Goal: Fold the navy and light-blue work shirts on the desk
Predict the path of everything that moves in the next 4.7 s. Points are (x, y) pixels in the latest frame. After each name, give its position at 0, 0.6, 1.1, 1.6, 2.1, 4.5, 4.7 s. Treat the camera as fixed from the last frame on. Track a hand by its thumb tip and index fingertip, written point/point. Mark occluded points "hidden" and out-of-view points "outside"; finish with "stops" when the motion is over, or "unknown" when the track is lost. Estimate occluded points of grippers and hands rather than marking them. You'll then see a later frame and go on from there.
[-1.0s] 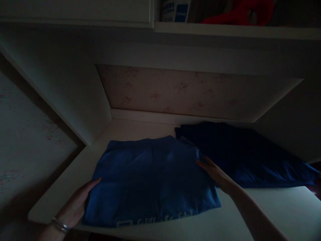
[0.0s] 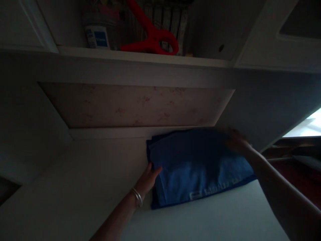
light-blue work shirt with white lettering and thin stripes: (201, 166) (195, 168) (195, 168) (195, 168) (195, 168) (87, 143) (104, 206)
left hand: (161, 166)/(158, 163) (126, 178)/(121, 188) (128, 177)/(120, 188) stops

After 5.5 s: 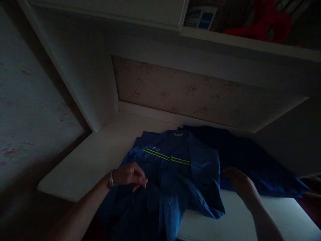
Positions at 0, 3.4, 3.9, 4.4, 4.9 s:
navy work shirt with wide reflective band: (248, 159) (288, 225) (233, 182) (218, 191) (213, 187)
left hand: (146, 178)/(143, 184) (235, 224)/(239, 224) (183, 158)/(180, 152) (189, 217)/(196, 198) (176, 171)/(181, 168)

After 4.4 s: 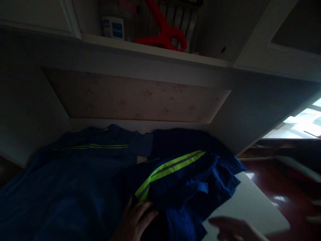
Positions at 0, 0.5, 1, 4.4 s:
navy work shirt with wide reflective band: (181, 191) (178, 187) (89, 191) (111, 156)
navy work shirt with reflective pocket stripes: (181, 141) (181, 141) hidden (209, 189)
left hand: (153, 237)/(159, 210) (135, 186)/(142, 180) outside (184, 187)/(184, 174)
right hand: (219, 219)/(212, 212) (210, 169)/(204, 164) (150, 101)/(149, 104) (224, 203)/(230, 195)

